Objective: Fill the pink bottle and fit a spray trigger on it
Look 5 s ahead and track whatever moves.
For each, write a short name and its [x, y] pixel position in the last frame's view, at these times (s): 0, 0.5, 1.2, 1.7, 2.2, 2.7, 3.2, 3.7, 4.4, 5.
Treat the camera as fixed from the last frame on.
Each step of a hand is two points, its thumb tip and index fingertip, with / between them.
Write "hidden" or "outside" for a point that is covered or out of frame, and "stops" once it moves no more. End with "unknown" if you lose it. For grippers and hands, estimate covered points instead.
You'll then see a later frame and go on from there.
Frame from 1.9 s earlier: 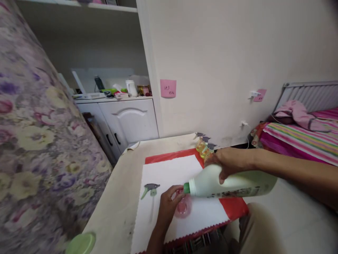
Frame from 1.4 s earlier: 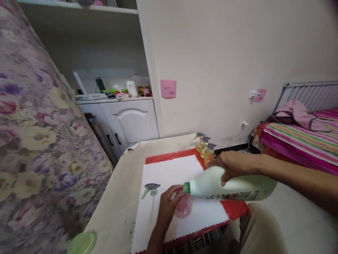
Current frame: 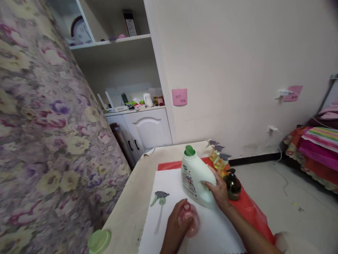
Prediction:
pale green detergent jug: [208, 188] [198, 178] stops
round pink bottle: [190, 219] [190, 219] [190, 220] [191, 220] [195, 228] [195, 229] [196, 229] [195, 226] [195, 227] [194, 232]
grey and green spray trigger: [161, 196] [161, 196] [162, 198] [161, 196] [148, 186] [167, 194] [177, 208] [178, 205] stops
left hand: [191, 217]/[187, 200] [193, 222]/[185, 200] [160, 201]/[161, 203] [164, 197]/[164, 199] [154, 193]/[151, 191] [175, 205]/[169, 196] [189, 217]/[182, 208] [190, 215]/[184, 207] [190, 216]/[186, 210] [188, 215]/[184, 207]

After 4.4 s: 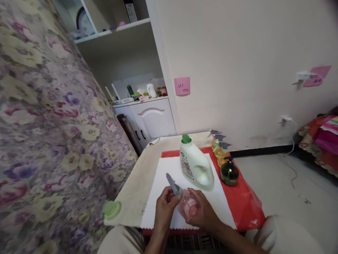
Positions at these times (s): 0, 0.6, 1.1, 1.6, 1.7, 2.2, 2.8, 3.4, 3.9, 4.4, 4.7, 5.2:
round pink bottle: [189, 205] [187, 208] [188, 208] [189, 208] [189, 209] [189, 211] [189, 210] [189, 208] [194, 211] [240, 194] stops
grey and green spray trigger: [173, 186] [174, 185] [176, 183] [176, 184] [176, 185] [177, 188] [176, 188] [179, 189] [188, 189] [244, 176] [240, 175] [242, 174]
left hand: [182, 195]/[179, 189] [179, 193]/[177, 187] [179, 193]/[176, 183] [181, 193]/[178, 184] [182, 193]/[177, 183] [181, 193]/[178, 188] [182, 194]/[180, 186] [184, 193]/[183, 183] [189, 196]/[191, 184] [180, 199]/[181, 193] stops
right hand: [190, 221]/[190, 189] [189, 223]/[188, 192] [190, 222]/[188, 191] [189, 221]/[188, 191] [188, 221]/[187, 192] [189, 223]/[187, 192] [189, 224]/[187, 193] [188, 227]/[187, 190] [192, 230]/[192, 191] [234, 201]/[246, 183] stops

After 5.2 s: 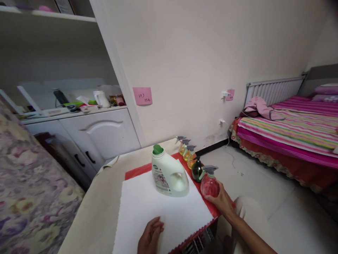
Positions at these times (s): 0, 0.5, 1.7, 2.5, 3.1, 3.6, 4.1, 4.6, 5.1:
pale green detergent jug: [168, 174] [168, 174] [167, 176] [166, 182] [166, 186] [166, 185] [166, 185] [165, 185] [165, 187]
right hand: [208, 195]/[214, 179] [209, 197]/[214, 178] [182, 182]/[183, 173] [169, 188]/[172, 185] [167, 195]/[170, 192] [187, 228]/[185, 208] [188, 211]/[187, 197] [169, 194]/[169, 195] [163, 199]/[162, 199]

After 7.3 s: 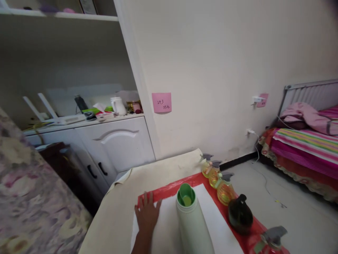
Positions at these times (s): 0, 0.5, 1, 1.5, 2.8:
left hand: [159, 200]/[151, 194] [166, 206]/[161, 196] outside/[173, 237] outside outside

